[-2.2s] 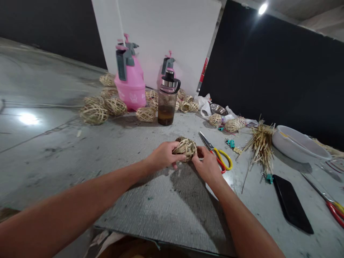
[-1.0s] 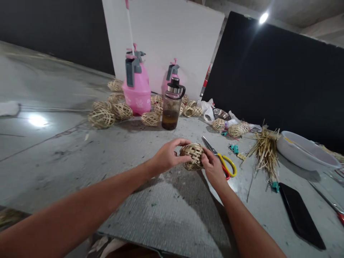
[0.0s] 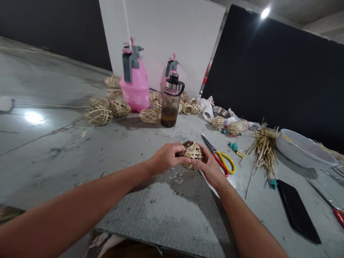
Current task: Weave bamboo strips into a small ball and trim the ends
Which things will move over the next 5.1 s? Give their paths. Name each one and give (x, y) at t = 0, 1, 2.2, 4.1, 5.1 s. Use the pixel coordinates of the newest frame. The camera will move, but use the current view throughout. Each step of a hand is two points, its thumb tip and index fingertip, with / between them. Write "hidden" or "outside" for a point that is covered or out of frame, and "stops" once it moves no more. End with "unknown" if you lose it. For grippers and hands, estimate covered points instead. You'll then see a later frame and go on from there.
woven bamboo ball: (192, 155) (190, 152) (190, 148) (188, 148) (187, 151)
left hand: (192, 160)/(181, 161) (194, 170)/(194, 138) (188, 157)/(191, 137) unknown
right hand: (190, 161)/(192, 144) (189, 168)/(194, 139) (199, 153)/(198, 140) (195, 155)/(201, 144) (196, 153)/(197, 144)

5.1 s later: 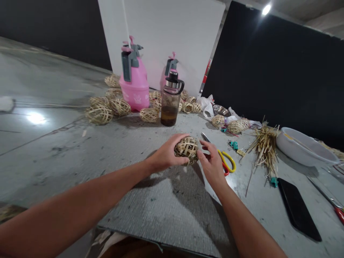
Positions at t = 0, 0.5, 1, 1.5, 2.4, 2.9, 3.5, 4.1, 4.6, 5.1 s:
left hand: (188, 160)/(191, 136) (190, 154)/(186, 134) (192, 157)/(190, 135) (193, 163)/(191, 139) (187, 150)/(183, 148) (189, 150)/(187, 153) (191, 156)/(186, 159) (190, 148)/(187, 153) (190, 156)/(188, 158) (189, 151)/(191, 157)
right hand: (196, 151)/(197, 142) (196, 149)/(197, 140) (194, 152)/(196, 141) (190, 156)/(195, 141) (198, 151)/(200, 139) (197, 151)/(199, 139) (193, 156)/(199, 138) (188, 162)/(196, 140) (191, 157)/(200, 138) (189, 161)/(201, 135)

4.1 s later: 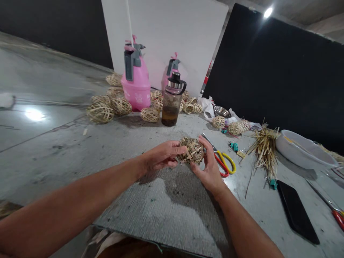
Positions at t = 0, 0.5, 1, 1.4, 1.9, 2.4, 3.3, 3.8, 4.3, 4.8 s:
woven bamboo ball: (191, 151) (193, 150) (194, 149) (196, 149) (193, 151) (193, 146) (191, 147) (187, 142) (186, 142) (181, 140)
left hand: (192, 149)/(188, 154) (192, 157)/(189, 159) (190, 152)/(191, 158) (191, 158)/(194, 158) (192, 161)/(198, 151) (192, 156)/(193, 160) (189, 146)/(190, 149) (188, 148)/(189, 144) (193, 152)/(192, 147) (187, 146)/(183, 141)
right hand: (188, 163)/(197, 141) (192, 158)/(201, 139) (190, 162)/(202, 136) (191, 161)/(203, 138) (186, 165)/(201, 139) (207, 151)/(206, 138) (197, 157)/(202, 138) (201, 152)/(202, 144) (199, 153)/(199, 157) (209, 151)/(211, 148)

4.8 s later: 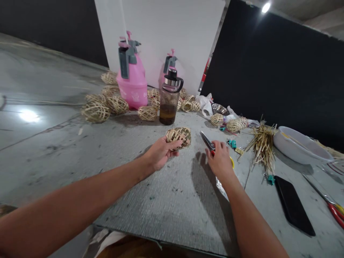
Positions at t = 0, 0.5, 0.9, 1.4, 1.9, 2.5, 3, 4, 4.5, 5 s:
woven bamboo ball: (178, 138) (175, 136) (173, 135) (176, 136) (175, 138) (180, 137) (193, 146) (193, 146) (182, 140) (184, 141)
scissors with red and yellow handles: (214, 150) (210, 150) (203, 147) (201, 149) (200, 150) (215, 147) (216, 148) (216, 148) (214, 149) (214, 141)
left hand: (185, 143)/(181, 139) (178, 136)/(177, 135) (174, 134)/(171, 131) (174, 136)/(173, 134) (177, 137)/(176, 134) (176, 130)/(181, 132) (192, 159)/(190, 159) (190, 147)/(190, 150) (183, 136)/(181, 139) (182, 137)/(183, 141)
right hand: (207, 149)/(209, 145) (211, 156)/(212, 149) (203, 157)/(199, 143) (198, 156)/(197, 148) (199, 156)/(197, 148) (214, 151)/(216, 145) (199, 149)/(196, 137) (192, 156)/(198, 141) (213, 153)/(217, 148) (211, 151)/(210, 136)

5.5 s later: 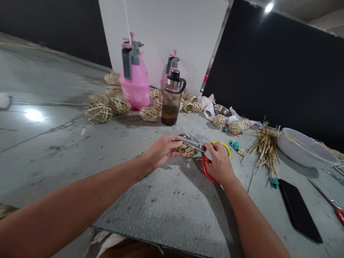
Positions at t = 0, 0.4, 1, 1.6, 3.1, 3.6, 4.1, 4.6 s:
woven bamboo ball: (186, 146) (187, 148) (188, 149) (191, 143) (193, 151) (196, 151) stops
scissors with red and yellow handles: (205, 150) (206, 152) (206, 152) (216, 150) (220, 152) stops
left hand: (186, 144)/(186, 144) (189, 146)/(188, 146) (191, 146)/(190, 146) (191, 147)/(186, 152) (193, 149)/(193, 153) (195, 160)/(196, 158) (190, 153)/(195, 154) (190, 150)/(197, 150)
right hand: (207, 159)/(202, 148) (208, 158)/(202, 149) (210, 158)/(202, 149) (214, 149)/(216, 143) (194, 162)/(204, 137) (197, 163)/(202, 138) (197, 162)/(206, 135) (192, 163)/(205, 138)

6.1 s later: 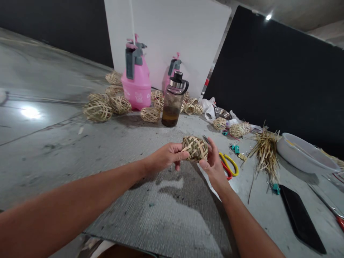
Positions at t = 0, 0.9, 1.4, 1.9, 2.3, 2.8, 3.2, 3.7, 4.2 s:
woven bamboo ball: (195, 149) (197, 152) (196, 151) (195, 153) (196, 152) (197, 151) (192, 150) (186, 150) (187, 147)
left hand: (194, 155)/(191, 162) (194, 163)/(191, 167) (194, 156)/(195, 160) (193, 158)/(196, 158) (192, 161)/(196, 158) (194, 155)/(196, 154) unknown
right hand: (198, 162)/(206, 138) (195, 165)/(202, 142) (191, 169)/(208, 138) (195, 165)/(203, 141) (196, 165)/(205, 140) (196, 163)/(205, 138) (197, 158)/(203, 145) (196, 159)/(196, 161) (195, 160)/(196, 165)

